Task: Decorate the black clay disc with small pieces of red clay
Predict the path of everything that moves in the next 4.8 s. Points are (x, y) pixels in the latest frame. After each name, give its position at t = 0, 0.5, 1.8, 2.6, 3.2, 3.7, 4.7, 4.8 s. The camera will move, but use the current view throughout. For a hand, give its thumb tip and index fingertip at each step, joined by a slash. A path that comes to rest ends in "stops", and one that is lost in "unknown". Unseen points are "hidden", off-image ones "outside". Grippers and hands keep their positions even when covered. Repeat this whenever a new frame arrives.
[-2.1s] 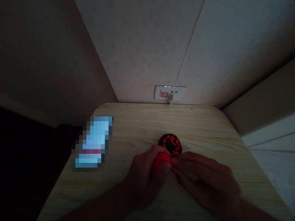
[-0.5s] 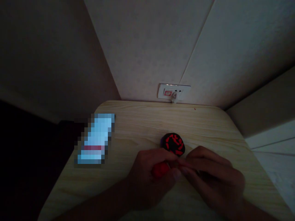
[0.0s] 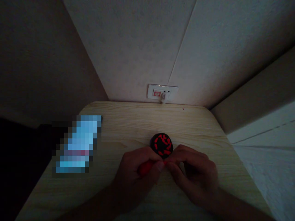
large red clay lump: (146, 168) (146, 166) (139, 150) (148, 153) stops
small red clay piece: (165, 163) (164, 159) (168, 144) (160, 140) (161, 140) (161, 142) hidden hidden
left hand: (163, 163)/(163, 173) (161, 161)/(162, 169) (153, 146)/(149, 140) (157, 157)/(157, 137) (157, 157)/(157, 138) (158, 155)/(158, 138) stops
right hand: (167, 164)/(166, 168) (165, 162)/(163, 163) (169, 145)/(167, 145) (163, 142)/(164, 147) (163, 144)/(164, 149) (163, 151)/(161, 153) (163, 151)/(159, 144) (164, 150)/(160, 144)

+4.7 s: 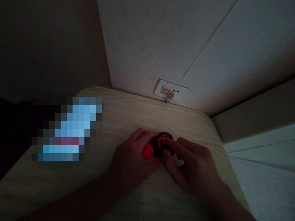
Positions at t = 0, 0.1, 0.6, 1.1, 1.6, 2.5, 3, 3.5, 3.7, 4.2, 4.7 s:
large red clay lump: (147, 152) (148, 152) (148, 152) (148, 151) (147, 152) (147, 152) (154, 155) (156, 163) (154, 166) (152, 163) (156, 160)
left hand: (159, 154)/(161, 137) (159, 155)/(161, 137) (158, 155)/(161, 137) (159, 155)/(161, 136) (158, 156)/(160, 136) (159, 158)/(160, 136) (156, 164)/(160, 143) (159, 166)/(164, 151) (160, 167)/(166, 156) (159, 163)/(163, 153) (158, 164)/(165, 149)
right hand: (167, 152)/(162, 143) (167, 151)/(162, 144) (170, 153)/(165, 144) (170, 156)/(165, 147) (170, 156)/(167, 145) (178, 157)/(174, 159) (166, 172)/(168, 158) (174, 175)/(170, 166) (170, 174)/(170, 169) (170, 170)/(168, 167) (167, 163)/(165, 164)

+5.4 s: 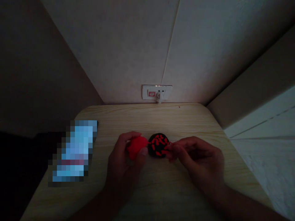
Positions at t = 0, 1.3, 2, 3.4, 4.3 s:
large red clay lump: (137, 147) (137, 144) (137, 144) (134, 146) (132, 143)
left hand: (143, 146)/(139, 136) (141, 141)/(139, 134) (142, 141)/(140, 134) (136, 144)/(140, 138) (138, 137)/(141, 141)
right hand: (170, 146)/(172, 148) (178, 144)/(179, 157) (182, 139)/(176, 151) (168, 150)/(174, 153) (177, 140)/(172, 155)

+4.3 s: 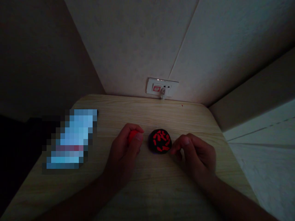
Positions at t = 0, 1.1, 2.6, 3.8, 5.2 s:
small red clay piece: hidden (169, 143) (169, 140) (169, 142) (164, 140)
left hand: (140, 131)/(142, 135) (139, 132)/(142, 136) (143, 135)/(145, 138) (144, 136)/(146, 139) (145, 136)/(147, 139)
right hand: (180, 138)/(173, 151) (169, 144)/(172, 142) (171, 142)/(168, 138) (170, 144)/(171, 143) (167, 142)/(164, 140)

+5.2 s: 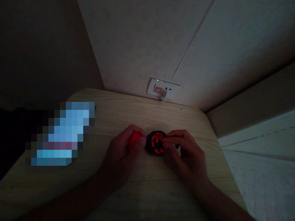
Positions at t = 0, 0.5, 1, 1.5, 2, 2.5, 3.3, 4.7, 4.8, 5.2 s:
large red clay lump: (135, 139) (136, 140) (136, 140) (136, 140) (136, 140) (136, 140) (136, 140) (150, 161) (150, 161) (146, 160)
left hand: (143, 137)/(145, 140) (144, 137)/(145, 141) (144, 137)/(146, 141) (144, 138)/(146, 141) (144, 138)/(146, 141) (144, 138)/(146, 141) (144, 138)/(146, 140) (156, 166)/(163, 147) (155, 166)/(164, 146) (154, 167)/(160, 149)
right hand: (166, 144)/(162, 142) (162, 144)/(160, 142) (165, 145)/(162, 143) (167, 147)/(162, 143) (168, 148)/(163, 142) (167, 149)/(162, 145) (168, 149)/(162, 143) (165, 161)/(161, 157) (166, 163)/(162, 156) (163, 167)/(158, 163)

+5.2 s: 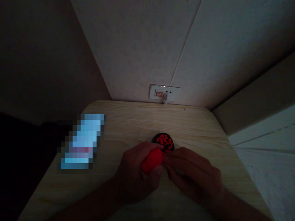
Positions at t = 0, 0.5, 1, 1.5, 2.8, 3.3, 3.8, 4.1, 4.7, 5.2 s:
large red clay lump: (152, 161) (151, 161) (148, 157) (147, 156) stops
small red clay piece: hidden hidden (170, 152) (166, 162) (177, 151) (182, 143) (176, 145) (176, 145) (180, 144) (175, 145)
left hand: (160, 167)/(165, 149) (158, 166)/(164, 151) (156, 160)/(160, 148) (155, 158)/(158, 146) (155, 158)/(158, 146) (155, 157)/(158, 146) (154, 155)/(158, 146) stops
right hand: (168, 166)/(162, 163) (168, 168)/(162, 164) (175, 156)/(173, 156) (166, 165)/(170, 167) (184, 148)/(176, 154) (183, 145)/(181, 143) (177, 147)/(177, 144) (177, 148)/(176, 145) (179, 147)/(178, 143) (172, 145)/(178, 146)

